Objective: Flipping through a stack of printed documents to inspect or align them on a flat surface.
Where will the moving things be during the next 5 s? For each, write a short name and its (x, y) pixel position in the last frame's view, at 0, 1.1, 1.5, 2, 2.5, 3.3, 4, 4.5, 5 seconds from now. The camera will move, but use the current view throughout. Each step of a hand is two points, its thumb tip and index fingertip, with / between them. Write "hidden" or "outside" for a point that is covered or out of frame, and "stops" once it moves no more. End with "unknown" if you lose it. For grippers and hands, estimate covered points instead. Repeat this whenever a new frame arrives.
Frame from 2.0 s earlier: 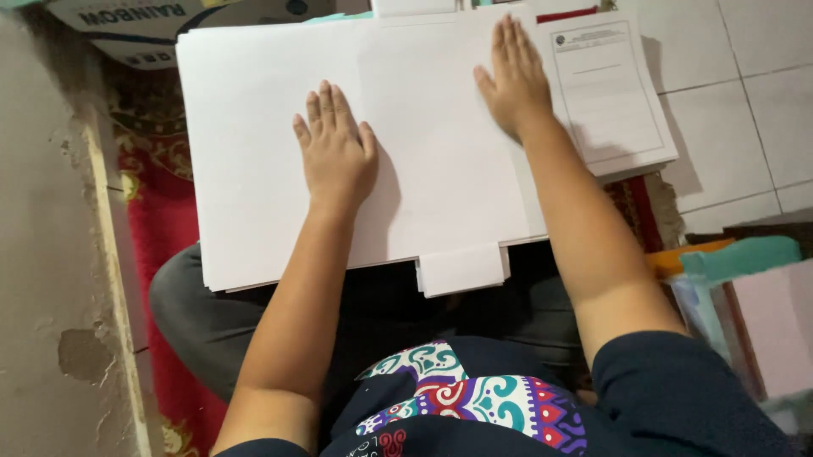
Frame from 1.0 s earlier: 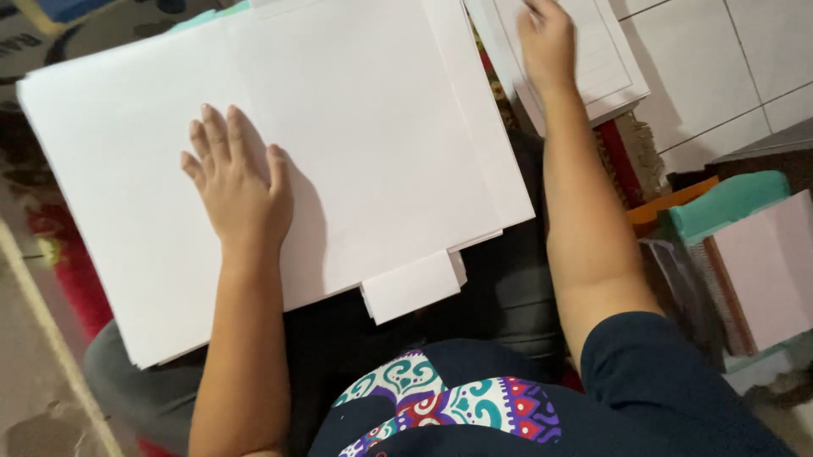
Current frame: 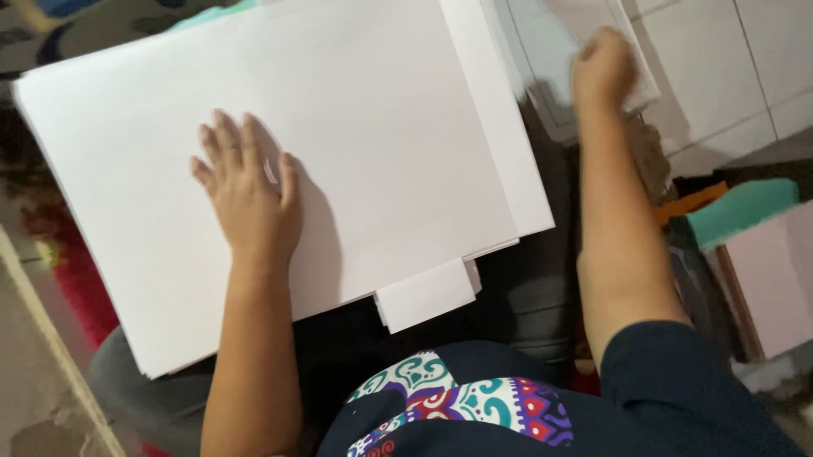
white folder with printed cover: (565, 51) (369, 122) (354, 158) (344, 159) (336, 169) (240, 217) (264, 176) (282, 185) (270, 155)
left hand: (285, 158)/(246, 116) (268, 165)/(194, 112) (310, 189)/(268, 133) (302, 187)/(273, 134) (287, 185)/(274, 138) (251, 216)/(205, 154) (249, 155)/(224, 119) (286, 160)/(264, 116) (290, 157)/(267, 115)
right hand: (599, 44)/(597, 48) (465, 155)/(477, 100) (458, 153)/(472, 91) (450, 149)/(466, 103) (477, 130)/(427, 90) (297, 228)/(284, 170) (230, 107)/(221, 46) (388, 178)/(404, 120) (390, 23)/outside

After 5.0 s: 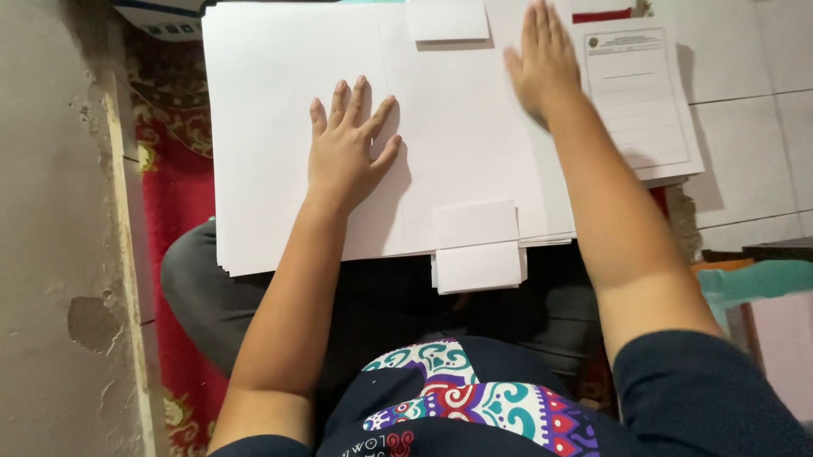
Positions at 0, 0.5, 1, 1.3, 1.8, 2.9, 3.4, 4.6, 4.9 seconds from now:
left hand: (398, 139)/(389, 99) (393, 129)/(386, 92) (394, 123)/(384, 80) (400, 124)/(387, 80) (398, 128)/(388, 85) (393, 128)/(373, 86) (414, 169)/(401, 127) (417, 158)/(411, 108) (424, 115)/(404, 74)
right hand: (509, 52)/(534, 12) (506, 180)/(524, 109) (425, 290)/(413, 206) (422, 234)/(435, 167) (429, 55)/(466, 8) (503, 75)/(541, 37) (493, 85)/(535, 48) (529, 147)/(556, 101) (529, 211)/(549, 160)

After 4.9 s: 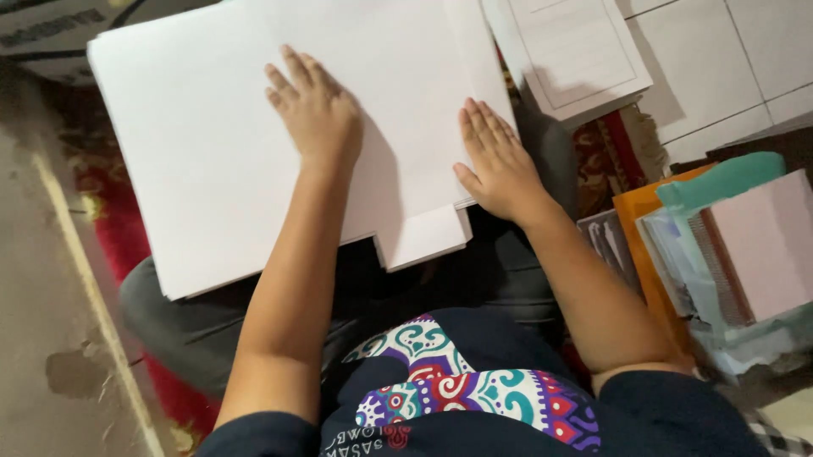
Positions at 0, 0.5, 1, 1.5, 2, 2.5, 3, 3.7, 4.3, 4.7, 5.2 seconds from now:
white folder with printed cover: (574, 38) (577, 32) (578, 43) outside (367, 29) (384, 48) (385, 76) (379, 94) (361, 82) (302, 128) (314, 114)
left hand: (334, 90)/(303, 55) (338, 89)/(307, 51) (340, 84)/(311, 44) (346, 84)/(338, 52) (349, 107)/(357, 88) (290, 107)/(241, 49) (329, 151)/(297, 91) (323, 153)/(296, 96) (319, 150)/(295, 96) outside (275, 96)/(255, 59)
right hand: (460, 161)/(467, 106) (536, 55)/(545, 51) (535, 74)/(548, 60) outside (418, 168)/(439, 105) (476, 123)/(482, 71) (473, 132)/(481, 85) (463, 141)/(481, 96) (391, 128)/(381, 102) (314, 206)/(309, 157) (317, 174)/(308, 123)

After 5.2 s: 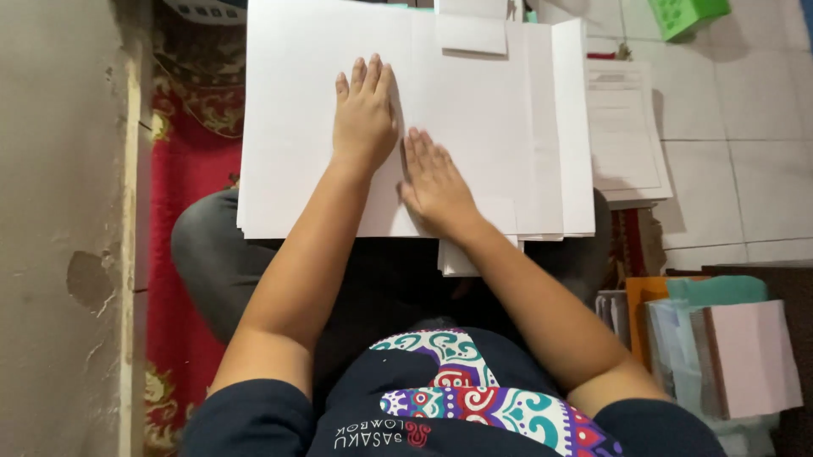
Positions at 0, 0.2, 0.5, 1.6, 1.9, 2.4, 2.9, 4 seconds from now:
white folder with printed cover: (417, 127) (413, 130) (418, 129) (408, 141) (408, 129) (411, 140) (408, 123) (410, 140)
left hand: (387, 101)/(382, 65) (381, 101)/(373, 73) (385, 109)/(372, 71) (407, 140)/(395, 99) (416, 211)/(406, 168) (407, 40)/(395, 2) (404, 99)/(401, 57) (402, 109)/(400, 69)
right hand: (401, 180)/(409, 133) (385, 100)/(393, 56) (398, 115)/(407, 70) (511, 72)/(530, 36) (510, 67)/(531, 32) (515, 71)/(534, 34) (491, 150)/(495, 101) (410, 219)/(425, 168)

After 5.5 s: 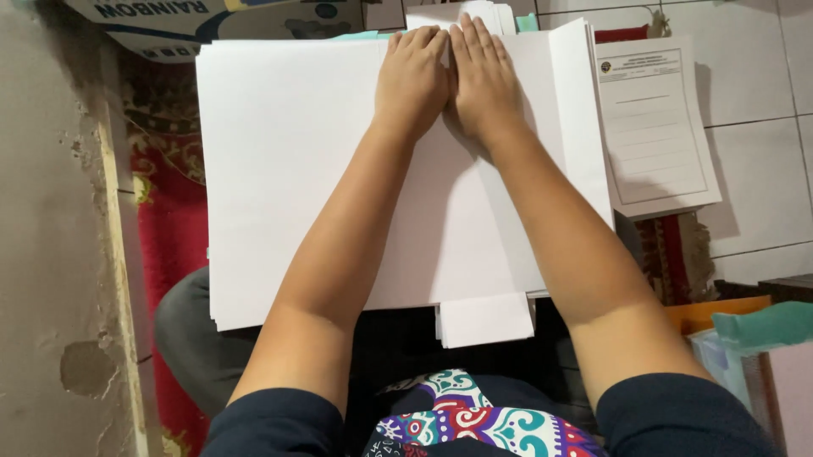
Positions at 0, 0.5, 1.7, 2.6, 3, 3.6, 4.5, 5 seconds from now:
stack of opened white folders: (404, 175) (404, 175) (404, 158) (385, 141) stops
white folder with printed cover: (404, 171) (414, 167) (407, 152) (378, 140) stops
white folder with printed cover: (652, 124) (652, 124) (652, 124) (659, 127) (660, 134) (668, 135) (665, 129) (727, 109)
left hand: (444, 61)/(444, 31) (416, 97)/(408, 52) (251, 200)/(251, 186) (440, 109)/(442, 77) (440, 107)/(448, 74) stops
right hand: (447, 80)/(457, 26) (537, 117)/(574, 80) (569, 136)/(581, 138) (634, 171)/(639, 162) (601, 187)/(639, 165) (614, 178)/(645, 147) (634, 184)/(640, 191) (754, 118)/(747, 122)

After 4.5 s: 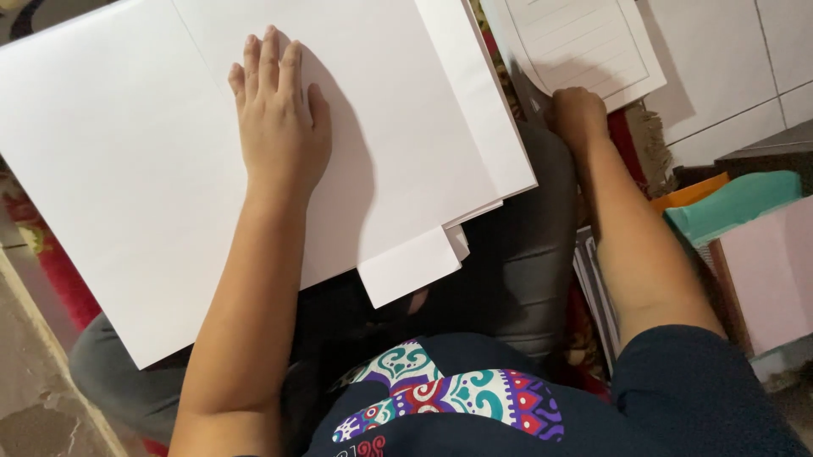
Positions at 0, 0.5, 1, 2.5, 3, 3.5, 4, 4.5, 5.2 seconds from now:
white folder with printed cover: (578, 41) (628, 13) (272, 68) (340, 126) (330, 131) (310, 142) (327, 132) (245, 187) (261, 145)
left hand: (307, 89)/(297, 45) (305, 90)/(297, 50) (210, 83)/(227, 54) (305, 211)/(257, 136) (307, 210)/(260, 136) (309, 205)/(262, 135) (307, 211)/(260, 132) (7, 239)/outside (234, 162)/(207, 117)
right hand: (558, 109)/(566, 115) (656, 18)/(649, 24) (332, 210)/(322, 179) (447, 138)/(466, 90) (446, 133)/(461, 94) (409, 169)/(428, 105) (440, 122)/(422, 91) (304, 222)/(293, 165) (265, 164)/(245, 113)

